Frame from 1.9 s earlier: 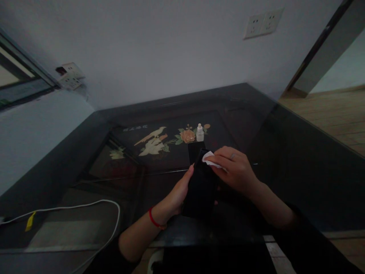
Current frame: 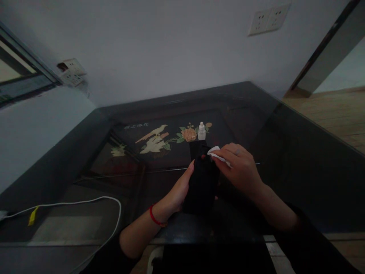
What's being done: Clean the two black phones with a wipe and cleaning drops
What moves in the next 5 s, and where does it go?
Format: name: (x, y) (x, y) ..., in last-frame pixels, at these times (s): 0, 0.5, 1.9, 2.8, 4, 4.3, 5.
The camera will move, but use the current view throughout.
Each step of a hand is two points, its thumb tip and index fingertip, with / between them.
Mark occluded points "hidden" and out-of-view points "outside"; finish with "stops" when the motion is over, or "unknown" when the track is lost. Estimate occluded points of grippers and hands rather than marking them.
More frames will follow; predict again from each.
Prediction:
black phone case with camera ring and charm: (201, 180) (202, 183) (199, 180) (195, 171) (197, 187) (196, 178) (199, 186)
folded white wipe: (216, 155) (215, 155) (208, 170) (196, 200) (218, 153) (203, 171) (196, 183)
left hand: (193, 163)/(208, 162) (193, 164)/(215, 172) (191, 161)/(206, 161) (194, 161)/(198, 157) (189, 161)/(214, 172) (184, 157)/(207, 163) (192, 161)/(208, 167)
right hand: (214, 156)/(210, 156) (213, 159)/(208, 158) (210, 169)/(207, 172) (196, 204)/(186, 208) (215, 154)/(213, 158) (204, 174)/(197, 174) (197, 191)/(190, 184)

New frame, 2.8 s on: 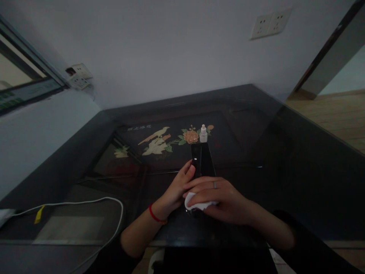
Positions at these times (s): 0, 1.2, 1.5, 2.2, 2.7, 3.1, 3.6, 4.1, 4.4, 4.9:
black phone case with camera ring and charm: (196, 174) (198, 190) (197, 181) (200, 189) (200, 183) (198, 185) (196, 183) (194, 179) (195, 179) (202, 195)
folded white wipe: (197, 202) (219, 156) (204, 174) (197, 186) (196, 200) (202, 186) (209, 177) (221, 162) (224, 155) (203, 175)
left hand: (195, 164)/(199, 160) (190, 164)/(215, 175) (186, 160)/(208, 166) (193, 164)/(209, 170) (190, 161)/(212, 169) (187, 160)/(212, 164) (183, 159)/(209, 161) (181, 157)/(208, 163) (182, 158)/(209, 162) (195, 164)/(216, 172)
right hand: (196, 207)/(186, 211) (216, 157)/(214, 161) (205, 177)/(198, 177) (197, 193)/(191, 187) (198, 200)/(191, 196) (205, 190)/(197, 185) (210, 183)/(203, 177) (218, 166)/(212, 165) (220, 158)/(217, 159) (205, 178)/(198, 176)

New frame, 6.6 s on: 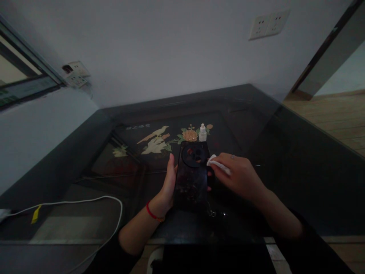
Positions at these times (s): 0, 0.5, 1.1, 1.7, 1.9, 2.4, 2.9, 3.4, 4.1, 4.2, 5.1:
black phone case with camera ring and charm: (192, 177) (200, 188) (202, 190) (201, 192) (201, 189) (199, 186) (197, 184) (196, 182) (190, 177) (190, 174) (191, 184)
folded white wipe: (216, 162) (224, 154) (220, 156) (203, 178) (216, 160) (222, 155) (217, 158) (206, 171) (191, 215) (184, 219) (208, 150)
left hand: (175, 156)/(201, 157) (185, 160)/(214, 164) (193, 164)/(216, 168) (195, 165)/(216, 171) (194, 165)/(218, 172) (191, 162)/(219, 174) (188, 161)/(213, 168) (187, 159)/(209, 164) (186, 157)/(202, 168) (187, 157)/(201, 170) (198, 165)/(200, 155)
right hand: (214, 166)/(209, 167) (222, 156)/(216, 155) (218, 161)/(210, 158) (206, 180)/(198, 177) (214, 164)/(206, 162) (219, 159)/(212, 157) (216, 162)/(209, 160) (207, 174)/(199, 172) (193, 216)/(183, 211) (186, 219)/(178, 216) (204, 150)/(199, 149)

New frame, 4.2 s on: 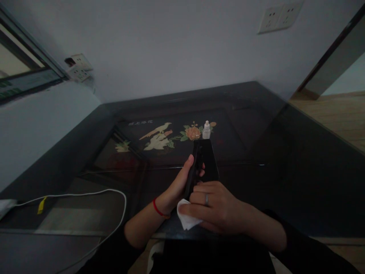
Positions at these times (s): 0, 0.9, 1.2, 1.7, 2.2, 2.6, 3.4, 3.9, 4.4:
black phone case with camera ring and charm: (194, 171) (194, 181) (194, 170) (187, 167) (187, 166) (190, 167) (194, 172) (198, 177) (201, 179)
folded white wipe: (188, 215) (213, 147) (191, 181) (196, 211) (213, 199) (220, 179) (222, 159) (233, 146) (238, 144)
left hand: (191, 154)/(204, 168) (202, 162)/(204, 153) (194, 157)/(203, 158) (177, 149)/(195, 147) (176, 150)/(195, 144) (182, 151)/(198, 144) (188, 155)/(206, 154) (192, 155)/(211, 155) (195, 158)/(218, 161)
right hand: (191, 216)/(182, 212) (209, 148)/(204, 146) (193, 185)/(186, 183) (195, 209)/(192, 207) (216, 195)/(206, 190) (219, 179)/(208, 173) (214, 160)/(210, 161) (227, 145)/(225, 147) (230, 142)/(228, 145)

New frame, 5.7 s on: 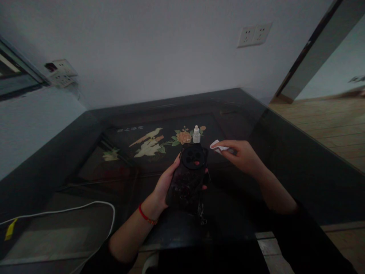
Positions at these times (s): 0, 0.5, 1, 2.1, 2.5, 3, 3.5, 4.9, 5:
black phone case with camera ring and charm: (188, 179) (179, 172) (172, 158) (167, 159) stops
black smartphone: (196, 161) (196, 161) (196, 161) (199, 166) (199, 163) (211, 176) (208, 172) (204, 178) (203, 175)
folded white wipe: (218, 146) (217, 146) (212, 149) (209, 154) (218, 147) (207, 158) (200, 170) (212, 155) (205, 164)
left hand: (181, 159)/(197, 157) (171, 156)/(186, 155) (179, 151)/(171, 142) (188, 156)/(189, 149) (187, 156)/(189, 146) (196, 164)/(202, 154) stops
right hand: (220, 150)/(210, 148) (219, 149)/(210, 147) (214, 152)/(205, 150) (208, 154)/(204, 151) (212, 149)/(210, 146) (207, 163)/(198, 161) (201, 172)/(193, 170) (211, 159)/(202, 156) (207, 165)/(198, 163)

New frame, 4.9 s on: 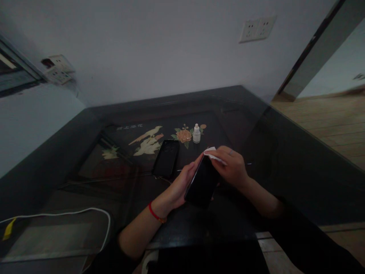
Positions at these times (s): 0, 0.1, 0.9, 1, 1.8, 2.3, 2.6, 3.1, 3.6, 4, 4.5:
black smartphone: (204, 180) (203, 177) (202, 170) (203, 168) (196, 164) (189, 161) (190, 162) (196, 167) (200, 173) stops
folded white wipe: (212, 154) (205, 163) (195, 182) (190, 196) (190, 198) (200, 173) (198, 181) (202, 170) (205, 161) (222, 146) (208, 157)
left hand: (196, 161)/(205, 153) (195, 161)/(204, 152) (190, 158)/(200, 150) (189, 157)/(199, 149) (184, 154)/(192, 144) (178, 152)/(184, 141) (180, 152)/(187, 141) (186, 155)/(193, 145) (191, 158)/(197, 147) stops
right hand: (211, 158)/(202, 155) (208, 164)/(198, 162) (197, 183)/(190, 179) (194, 192)/(186, 188) (193, 196)/(185, 193) (202, 175)/(194, 174) (201, 180)/(193, 179) (203, 173)/(195, 172) (205, 164)/(199, 163) (216, 147)/(211, 146) (211, 157)/(203, 155)

